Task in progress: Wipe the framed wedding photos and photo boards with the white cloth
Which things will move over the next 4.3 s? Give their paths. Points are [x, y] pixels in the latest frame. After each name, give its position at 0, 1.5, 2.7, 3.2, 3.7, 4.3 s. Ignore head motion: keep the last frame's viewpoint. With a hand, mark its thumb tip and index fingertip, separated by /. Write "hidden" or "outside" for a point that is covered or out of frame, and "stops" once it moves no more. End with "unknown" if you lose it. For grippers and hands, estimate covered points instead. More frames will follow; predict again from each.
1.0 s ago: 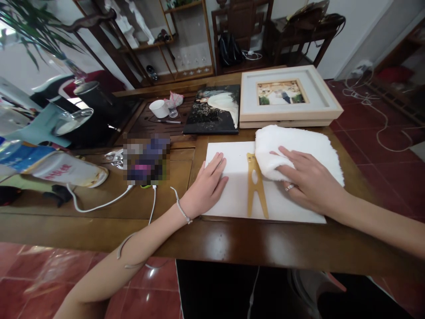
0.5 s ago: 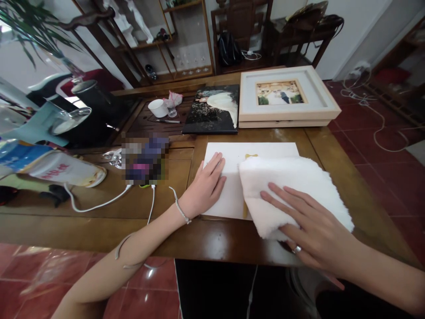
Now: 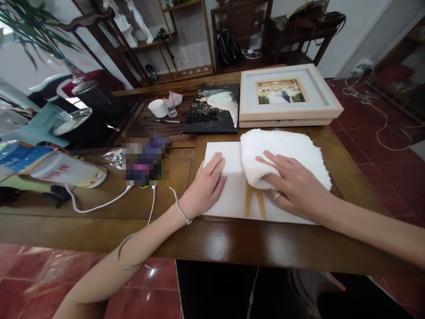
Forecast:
white fluffy cloth: [284, 159] [276, 163] [256, 176] [303, 145] [311, 210] [292, 144]
left hand: [225, 178]/[230, 160] [225, 177]/[229, 159] [215, 162]/[220, 146] [223, 173]/[226, 157] [222, 174]/[227, 160] [222, 175]/[227, 161]
right hand: [274, 185]/[259, 178] [269, 190]/[254, 185] [245, 210]/[235, 204] [297, 169]/[284, 165] [295, 251]/[281, 238] [285, 170]/[271, 166]

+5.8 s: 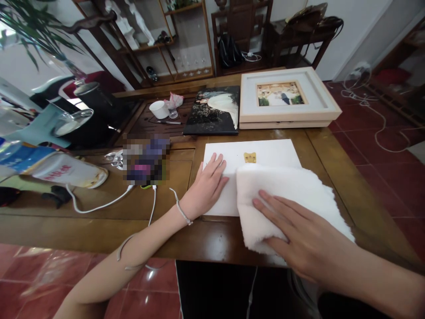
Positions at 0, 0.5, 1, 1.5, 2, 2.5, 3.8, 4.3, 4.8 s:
white fluffy cloth: [289, 207] [274, 152] [272, 190] [271, 151] [275, 201] [268, 179] [263, 214] [261, 154] [267, 149]
left hand: [226, 179]/[230, 164] [226, 180]/[230, 163] [222, 178]/[229, 163] [223, 178]/[229, 162] [223, 177]/[229, 160] [223, 178]/[229, 161] [216, 165]/[221, 147] [225, 175]/[232, 163] [223, 178]/[229, 163]
right hand: [269, 235]/[266, 234] [266, 179]/[251, 171] [266, 223]/[251, 215] [261, 174]/[247, 165] [261, 232]/[254, 226] [259, 211]/[246, 200] [257, 249]/[246, 242] [257, 175]/[242, 173] [269, 166]/[256, 168]

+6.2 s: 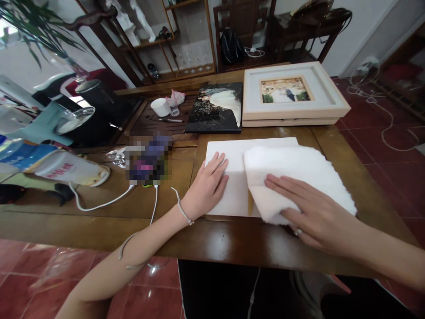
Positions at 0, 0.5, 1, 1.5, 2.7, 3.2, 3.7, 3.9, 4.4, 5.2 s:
white fluffy cloth: [297, 183] [293, 170] [299, 173] [293, 169] [290, 149] [274, 204] [273, 149] [270, 161] [272, 180] [313, 198]
right hand: [290, 204]/[280, 208] [288, 198]/[274, 195] [291, 203]/[282, 205] [288, 197]/[279, 198] [280, 171]/[269, 169] [271, 240]/[256, 234] [266, 174]/[250, 166] [259, 192]/[245, 181] [267, 212]/[250, 202] [313, 235]/[303, 240]

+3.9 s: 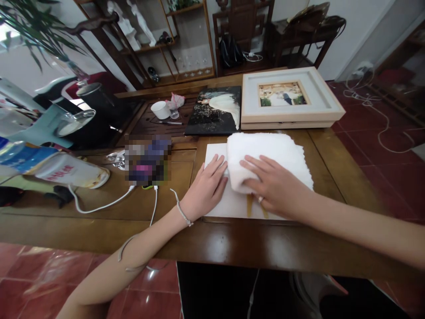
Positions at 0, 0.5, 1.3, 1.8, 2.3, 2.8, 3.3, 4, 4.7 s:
white fluffy cloth: [268, 163] [271, 182] [310, 199] [300, 142] [318, 202] [287, 148] [277, 208] [269, 179] [262, 150]
right hand: [258, 193]/[244, 183] [265, 213]/[249, 204] [311, 235]/[301, 241] [296, 161]/[285, 163] [320, 238]/[318, 247] [273, 166]/[262, 162] [272, 243]/[262, 238] [250, 211]/[241, 201] [252, 174]/[238, 165]

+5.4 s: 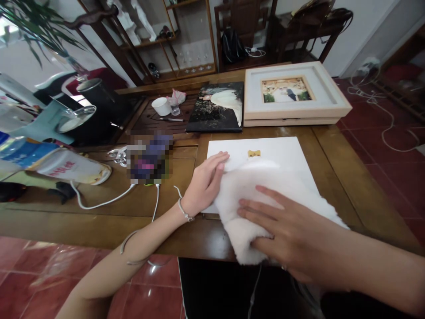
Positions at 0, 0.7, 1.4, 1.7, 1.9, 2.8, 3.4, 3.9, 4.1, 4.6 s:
white fluffy cloth: [271, 211] [254, 144] [257, 139] [227, 145] [228, 144] [309, 195] [315, 157] [306, 162] [283, 149] [316, 176]
left hand: [223, 164]/[232, 157] [228, 176]/[237, 165] [227, 177]/[233, 163] [228, 177]/[235, 162] [228, 177]/[234, 162] [227, 177]/[233, 163] [226, 175]/[220, 156] [229, 174]/[226, 156] [232, 177]/[232, 159] [214, 156]/[214, 141]
right hand: [266, 249]/[254, 241] [241, 159]/[236, 162] [244, 146]/[245, 151] [209, 142]/[212, 148] [205, 140]/[209, 146] [304, 233]/[288, 231] [304, 183]/[291, 177] [298, 188]/[281, 183] [272, 168]/[258, 161] [314, 214]/[321, 221]

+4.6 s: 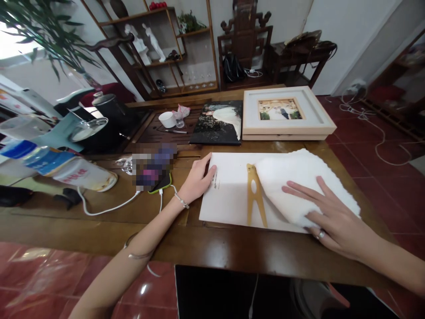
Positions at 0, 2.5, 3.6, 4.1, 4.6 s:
white fluffy cloth: [303, 187] [351, 205] [318, 194] stops
white wedding photo board with yellow stand: [258, 190] [252, 172] [202, 217] [206, 218] [206, 218]
left hand: [215, 167]/[215, 154] [215, 165]/[224, 162] [180, 210]/[180, 196] [188, 236]/[179, 200] [208, 278]/[205, 223]
right hand: [303, 222]/[309, 228] [326, 145]/[312, 151] [216, 143]/[214, 129] [215, 146]/[213, 137] [211, 139]/[209, 128]

